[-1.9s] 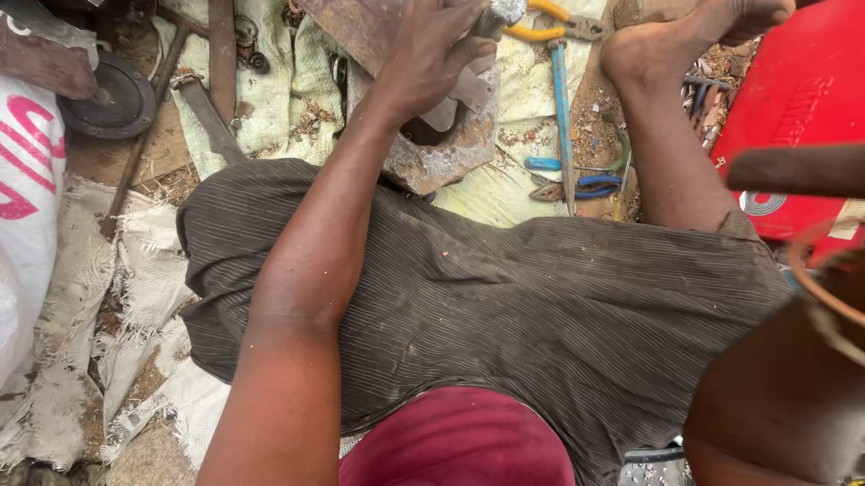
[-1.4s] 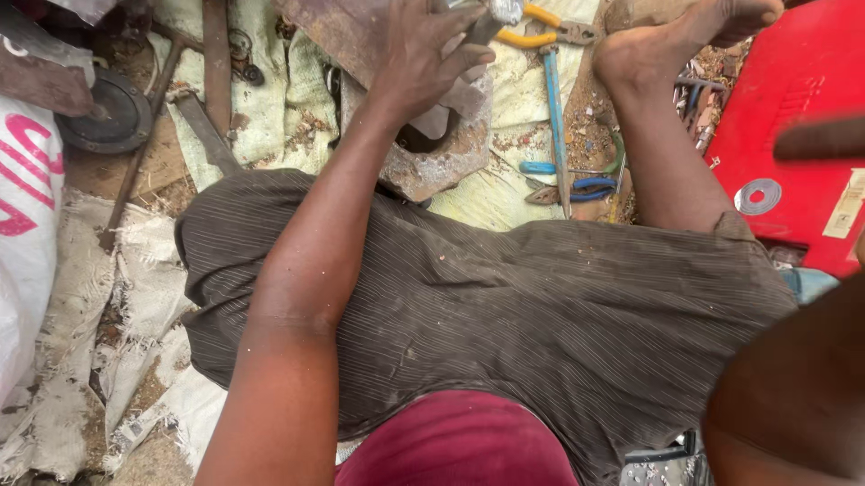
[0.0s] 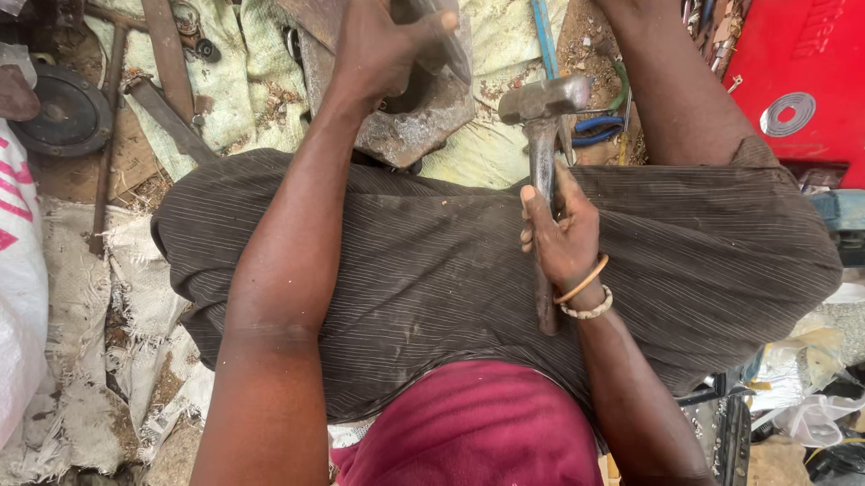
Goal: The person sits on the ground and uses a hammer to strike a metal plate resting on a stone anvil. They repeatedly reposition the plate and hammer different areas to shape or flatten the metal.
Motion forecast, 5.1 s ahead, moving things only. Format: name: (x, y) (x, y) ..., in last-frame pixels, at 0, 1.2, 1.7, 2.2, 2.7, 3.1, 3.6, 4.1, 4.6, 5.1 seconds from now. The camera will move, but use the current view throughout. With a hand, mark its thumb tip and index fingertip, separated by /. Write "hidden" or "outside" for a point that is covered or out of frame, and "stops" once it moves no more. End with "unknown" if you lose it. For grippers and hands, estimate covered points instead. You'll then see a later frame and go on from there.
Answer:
steel hammer: (542, 175) (523, 248) stops
steel punch: (446, 40) (445, 22) (443, 19) (445, 19) (446, 18) (439, 16) (441, 20) (433, 15) outside outside
brown metal fan blade: (324, 16) outside outside outside outside outside outside outside outside outside
small rusty metal bracket: hidden (440, 55) (448, 56) (458, 51) (459, 61) (458, 59) (459, 64) (452, 59) (443, 41) (440, 22)
left hand: (451, 28)/(432, 22) outside outside outside outside outside/(413, 1) outside outside outside outside
right hand: (525, 199)/(542, 166) (459, 186)/(466, 163) (467, 183)/(487, 145) (480, 164)/(510, 127) (499, 147)/(490, 133) (504, 120)/(501, 129) (581, 116)/(567, 116) (488, 146)/(491, 140) (667, 88)/(651, 97) (526, 64)/(549, 21)

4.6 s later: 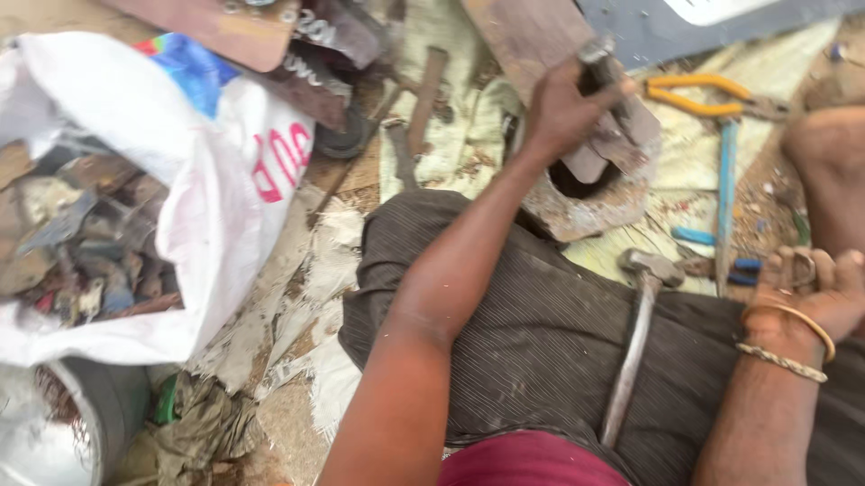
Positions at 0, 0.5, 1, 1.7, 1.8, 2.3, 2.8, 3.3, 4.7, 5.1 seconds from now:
steel hammer: (638, 331) (638, 331) (638, 331) (638, 331) (638, 331) (638, 331) (638, 331) (638, 331) (801, 216) outside
steel punch: (608, 84) (619, 65) (600, 106) (609, 107) (610, 108) (618, 116) (621, 118) (620, 120) (664, 130) (659, 122)
brown metal fan blade: (534, 40) (528, 24) (520, 78) (609, 139) (611, 135) (609, 147) (609, 149) (607, 153) (542, 114) (536, 107)
small rusty metal bracket: (624, 149) (628, 134) (610, 154) (634, 148) (634, 146) (634, 155) (635, 155) (634, 155) (633, 169) (628, 165)
left hand: (628, 87)/(611, 86) (638, 77)/(617, 70) (598, 79)/(593, 78) (607, 85)/(599, 98) (623, 97)/(614, 107) (648, 127)/(636, 116) (650, 132)/(637, 118) (647, 135)/(636, 120) (652, 151)/(654, 123) (649, 154)/(647, 126)
right hand: (849, 250)/(827, 254) (708, 179)/(739, 153) (632, 206)/(642, 209) (639, 175)/(665, 150) (634, 175)/(660, 150) (633, 174)/(658, 150) (633, 176)/(658, 151) (631, 177)/(659, 153) (678, 223)/(691, 223) (687, 182)/(699, 187)

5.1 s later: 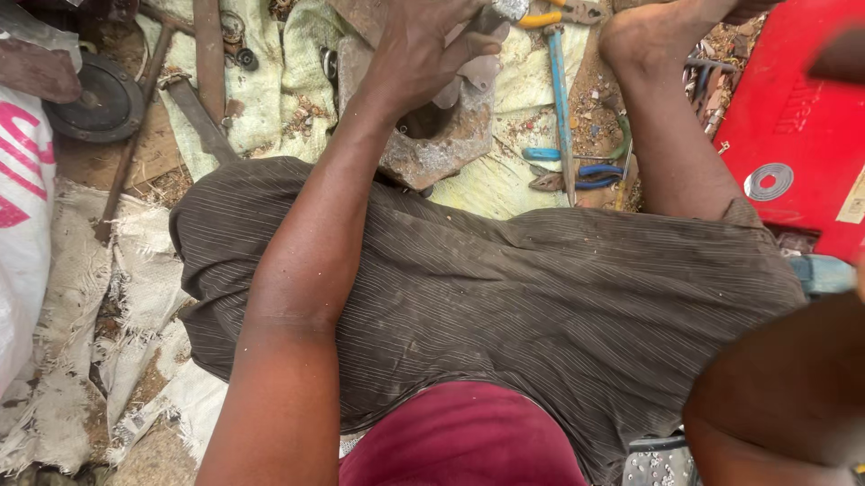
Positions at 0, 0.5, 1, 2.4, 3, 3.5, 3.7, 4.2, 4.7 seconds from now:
steel hammer: (841, 57) (861, 56) (559, 228) (527, 215) (552, 212) (530, 263) stops
steel punch: (496, 16) (494, 22) (434, 21) (485, 86) (485, 81) (480, 75) (484, 65) (477, 53) (474, 51)
brown metal fan blade: (365, 16) (366, 14) outside outside outside outside outside outside outside
small rusty metal bracket: (477, 70) (481, 75) (482, 68) (499, 62) (504, 51) (516, 68) (517, 66) (524, 65) (523, 58)
left hand: (494, 55)/(485, 23) (486, 52)/(475, 37) outside (514, 91)/(488, 66) (505, 86)/(475, 67) (499, 57)/(469, 49) (497, 57)/(470, 50) (498, 48)/(473, 25) (499, 43)/(475, 21)
right hand: (536, 74)/(547, 78) (541, 63)/(553, 76) (557, 203)/(542, 229) (519, 215)/(519, 204) (534, 224)/(547, 205) (534, 241)/(531, 245) (526, 155)/(529, 147) (566, 146)/(564, 152) (548, 163)/(546, 162)

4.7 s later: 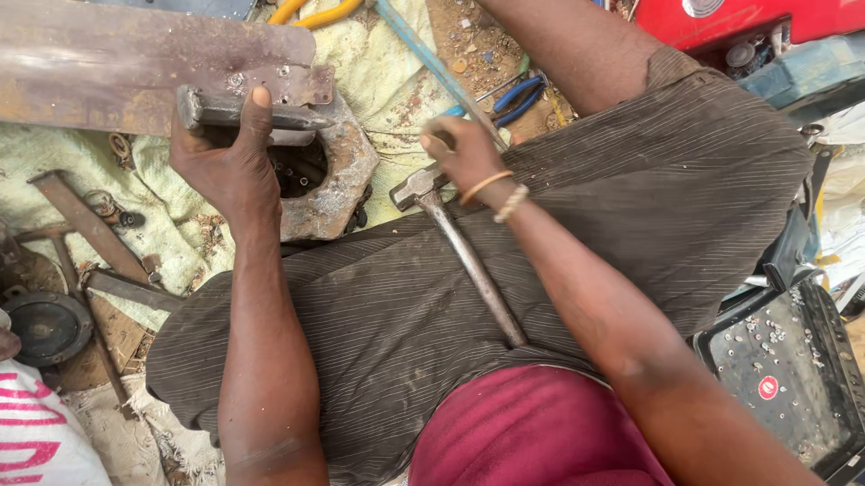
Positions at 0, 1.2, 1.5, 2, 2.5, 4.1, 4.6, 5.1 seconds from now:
steel punch: (253, 115) (245, 98) (243, 92) (247, 89) (236, 80) (223, 77) (216, 55) (210, 50)
brown metal fan blade: (135, 68) (126, 54) (133, 54) (135, 54) (120, 45) (103, 40) (64, 9) (62, 8)
small rusty metal bracket: (304, 85) (306, 80) (313, 79) (320, 86) (316, 81) (314, 82) (323, 79) (325, 77)
left hand: (266, 93)/(234, 88) (261, 87)/(231, 87) (262, 85)/(231, 84) (262, 88)/(231, 85) (258, 85)/(226, 83) (251, 78)/(222, 77) (255, 69)/(231, 74) (247, 69)/(224, 82)
right hand: (433, 133)/(433, 132) (479, 65)/(478, 65) (501, 44)/(499, 47) (489, 38)/(487, 39) (482, 27)/(482, 27) (463, 15)/(468, 19) unknown

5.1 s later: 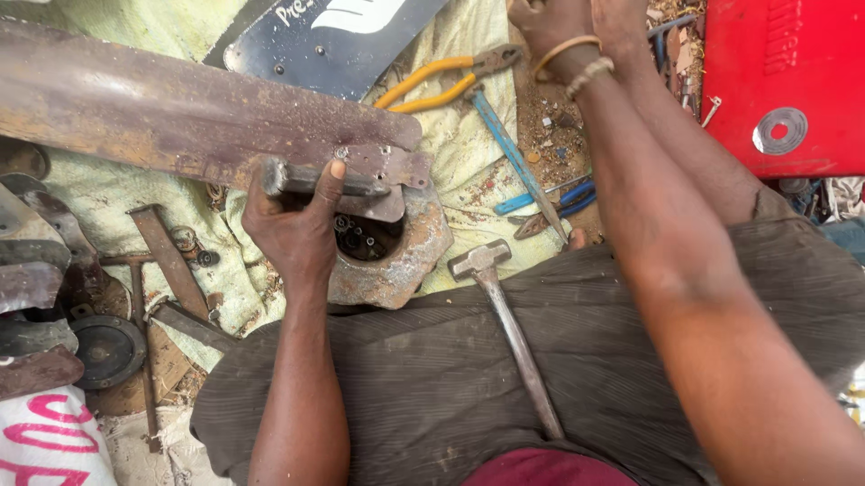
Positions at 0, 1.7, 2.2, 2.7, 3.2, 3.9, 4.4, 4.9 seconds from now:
steel punch: (326, 181) (304, 377) stops
brown metal fan blade: (196, 115) (232, 200) (428, 259) (460, 278) (434, 287) (479, 269) (411, 306) (418, 296)
small rusty metal bracket: (400, 166) (412, 194) (516, 261) (535, 298) (417, 293) hidden hidden hidden
left hand: (337, 166)/(313, 172) (340, 253)/(286, 252) (529, 258)/(515, 252) (558, 320)/(548, 308) (374, 314)/(386, 316) outside (464, 317)/(456, 316) outside

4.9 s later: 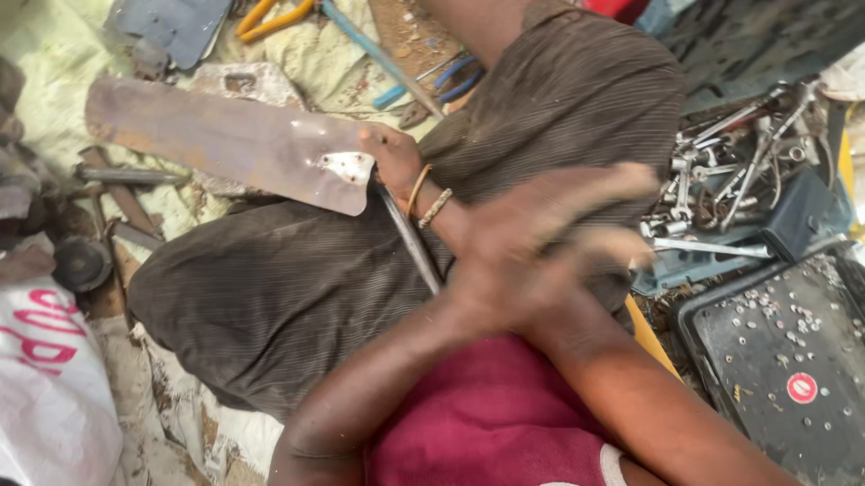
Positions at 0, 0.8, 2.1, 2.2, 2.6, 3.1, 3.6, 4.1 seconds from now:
steel hammer: (404, 227) (404, 227) (404, 227) (404, 227) (404, 227) (364, 196) (333, 165) (354, 95)
blue-grey lettered fan blade: (165, 27) hidden outside (166, 10) (158, 116) (196, 102) (219, 92) (221, 51)
left hand: (603, 254)/(605, 182) (151, 346)/(140, 332) (110, 51)/(120, 44) (128, 89)/(140, 85) (282, 193)/(271, 185) (176, 115)/(161, 136) (195, 111)/(162, 120) (133, 103)/(144, 113)
right hand: (362, 137)/(355, 131) outside (385, 161)/(367, 133) (381, 150)/(362, 118) (318, 118)/(315, 91) (374, 200)/(387, 158) (356, 157)/(350, 164) (392, 111)/(384, 99)

